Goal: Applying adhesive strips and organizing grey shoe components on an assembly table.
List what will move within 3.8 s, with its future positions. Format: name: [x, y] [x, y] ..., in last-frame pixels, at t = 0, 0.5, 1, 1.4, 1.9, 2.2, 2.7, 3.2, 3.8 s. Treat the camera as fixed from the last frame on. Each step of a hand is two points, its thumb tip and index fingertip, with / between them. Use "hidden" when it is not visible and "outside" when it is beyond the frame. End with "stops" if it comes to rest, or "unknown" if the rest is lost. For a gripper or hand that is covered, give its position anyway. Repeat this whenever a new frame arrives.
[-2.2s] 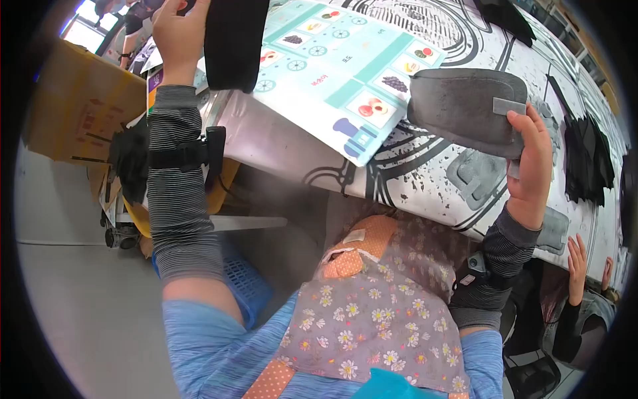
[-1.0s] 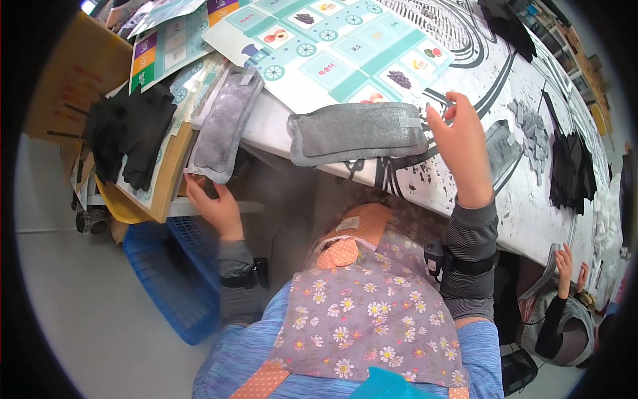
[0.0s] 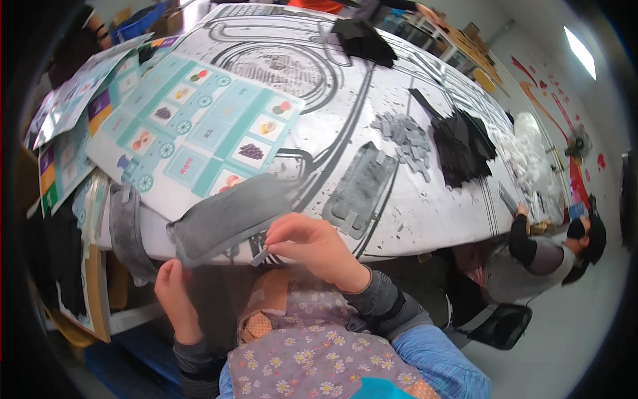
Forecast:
grey padded shoe component: [233, 217] [219, 231] [220, 242] [223, 241] [219, 243] [219, 244] [208, 250] [186, 271] [221, 267]
small grey adhesive strip: [261, 256] [215, 243] [188, 260] [184, 272] [184, 271] [189, 271] [192, 270] [193, 282] hidden
left hand: [173, 263]/[177, 262] [194, 296]/[187, 270] [192, 290]/[198, 260] [193, 291]/[197, 261] [191, 291]/[197, 262] [180, 281]/[194, 261] [193, 268]/[193, 261] [197, 278]/[193, 270] [200, 283]/[195, 271]
right hand: [274, 248]/[270, 241] [231, 243]/[228, 237] [200, 252]/[200, 249] [193, 261]/[192, 255] [194, 261]/[196, 260] [196, 261]/[196, 256] [190, 248]/[187, 242] [194, 264]/[188, 260] [221, 222]/[195, 212]

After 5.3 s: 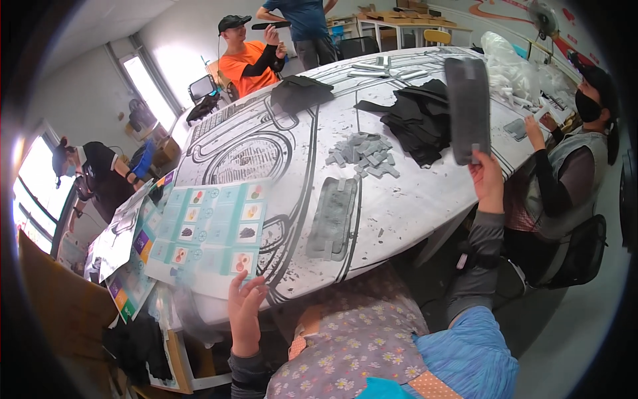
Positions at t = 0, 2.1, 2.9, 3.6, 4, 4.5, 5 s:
grey padded shoe component: [468, 110] [472, 160] stops
left hand: [254, 292]/[244, 272] [264, 312]/[265, 305] [258, 310]/[266, 317] [260, 308]/[270, 322] [259, 307]/[267, 312] [114, 235]/[129, 215] [106, 208]/[104, 203]

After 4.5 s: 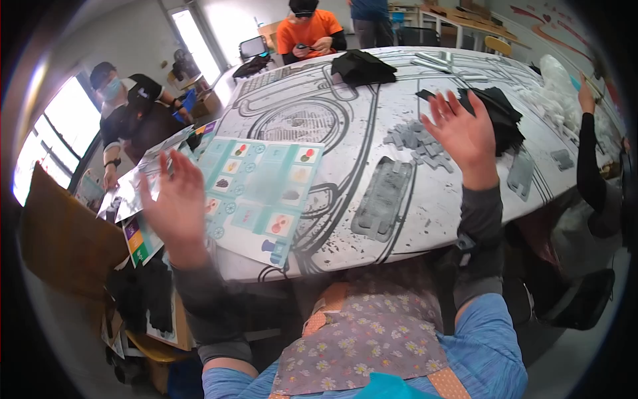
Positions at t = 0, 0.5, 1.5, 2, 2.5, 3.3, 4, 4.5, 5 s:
left hand: [144, 173]/[165, 153] [140, 143]/[137, 138] [162, 187]/[133, 189] [209, 200]/[228, 217] [327, 270]/[327, 262] [318, 265]/[319, 262] [318, 263]/[318, 261] [318, 263]/[318, 260] [244, 280]/[242, 278]
right hand: [468, 96]/[450, 96] [481, 67]/[472, 64] [532, 139]/[554, 139] [471, 173]/[463, 179] [400, 264]/[413, 262] [459, 198]/[461, 216] unknown

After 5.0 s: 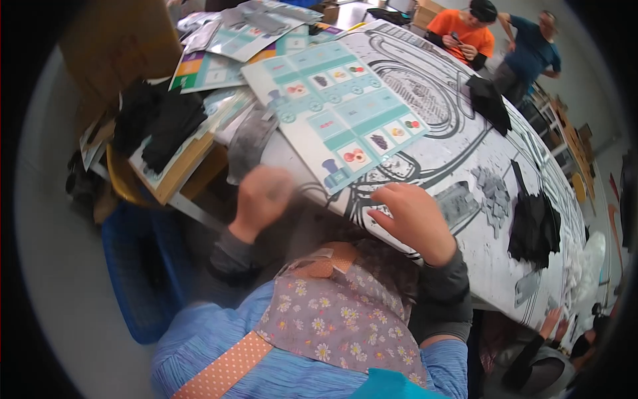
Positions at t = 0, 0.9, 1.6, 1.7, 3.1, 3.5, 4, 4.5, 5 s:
grey padded shoe component: [251, 143] [253, 152] [240, 147] [238, 146] [355, 166] [396, 168] [376, 160] [357, 179] [363, 180]
left hand: [287, 181]/[287, 178] [217, 175]/[234, 175] [201, 174]/[206, 172] [199, 172]/[204, 169] [276, 112]/[310, 107] [307, 147]/[332, 149] [301, 163]/[307, 160] [305, 192]/[314, 188] [313, 195]/[325, 189]
right hand: [375, 212]/[380, 203] [301, 126]/[301, 121] [300, 127]/[301, 127] [300, 128]/[301, 129] [412, 187]/[400, 170] [450, 173]/[439, 160] [426, 144]/[416, 136] [561, 199]/[567, 197] [555, 234]/[562, 235]

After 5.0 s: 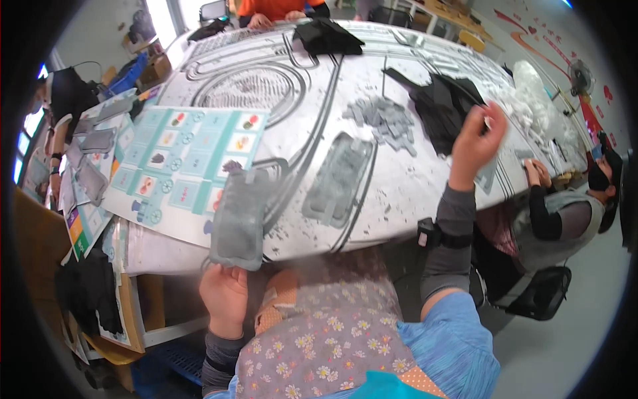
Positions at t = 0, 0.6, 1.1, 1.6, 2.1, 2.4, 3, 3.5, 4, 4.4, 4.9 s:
grey padded shoe component: [242, 217] [243, 204] [249, 203] [262, 204] [280, 199] [286, 199] [287, 199] [289, 199] [289, 199] [289, 199] [252, 219]
small grey adhesive strip: hidden hidden hidden [421, 163] [309, 228] [298, 235] [301, 233] [296, 231] [299, 230] [298, 230] hidden
left hand: [216, 265]/[220, 252] [215, 255]/[221, 245] [225, 252]/[233, 236] [235, 245]/[253, 230] [263, 244]/[278, 235] [271, 245]/[284, 231] [273, 247]/[287, 232] [275, 248]/[293, 237] [276, 249]/[296, 238] [273, 250]/[291, 234] [241, 253]/[238, 234]
right hand: [475, 110]/[484, 106] [492, 147]/[501, 148] [391, 138]/[393, 137] [417, 171]/[417, 164] [315, 231]/[315, 234] [304, 238]/[306, 239] [306, 237]/[308, 239] [302, 239]/[308, 238] [303, 240]/[312, 241] [308, 239]/[298, 225] [319, 213]/[315, 211]

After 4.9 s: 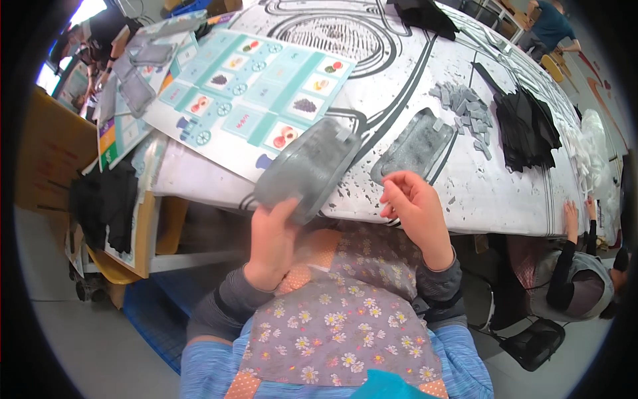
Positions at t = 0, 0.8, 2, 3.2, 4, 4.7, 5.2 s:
grey padded shoe component: [309, 168] [341, 154] [533, 166] [551, 200] stops
grey padded shoe component: [415, 148] [415, 148] [415, 148] [415, 148] [403, 150] [446, 193] [505, 210]
left hand: [294, 200]/[294, 178] [252, 185]/[266, 145] [444, 112]/[452, 110] [390, 216]/[392, 228] [320, 192]/[324, 203] [339, 191]/[351, 192] [318, 192]/[323, 199]
right hand: [391, 182]/[386, 179] [403, 148]/[388, 128] [539, 197]/[539, 180] [574, 185]/[578, 187] [433, 120]/[436, 110] [500, 161]/[498, 146] [536, 210]/[537, 205]

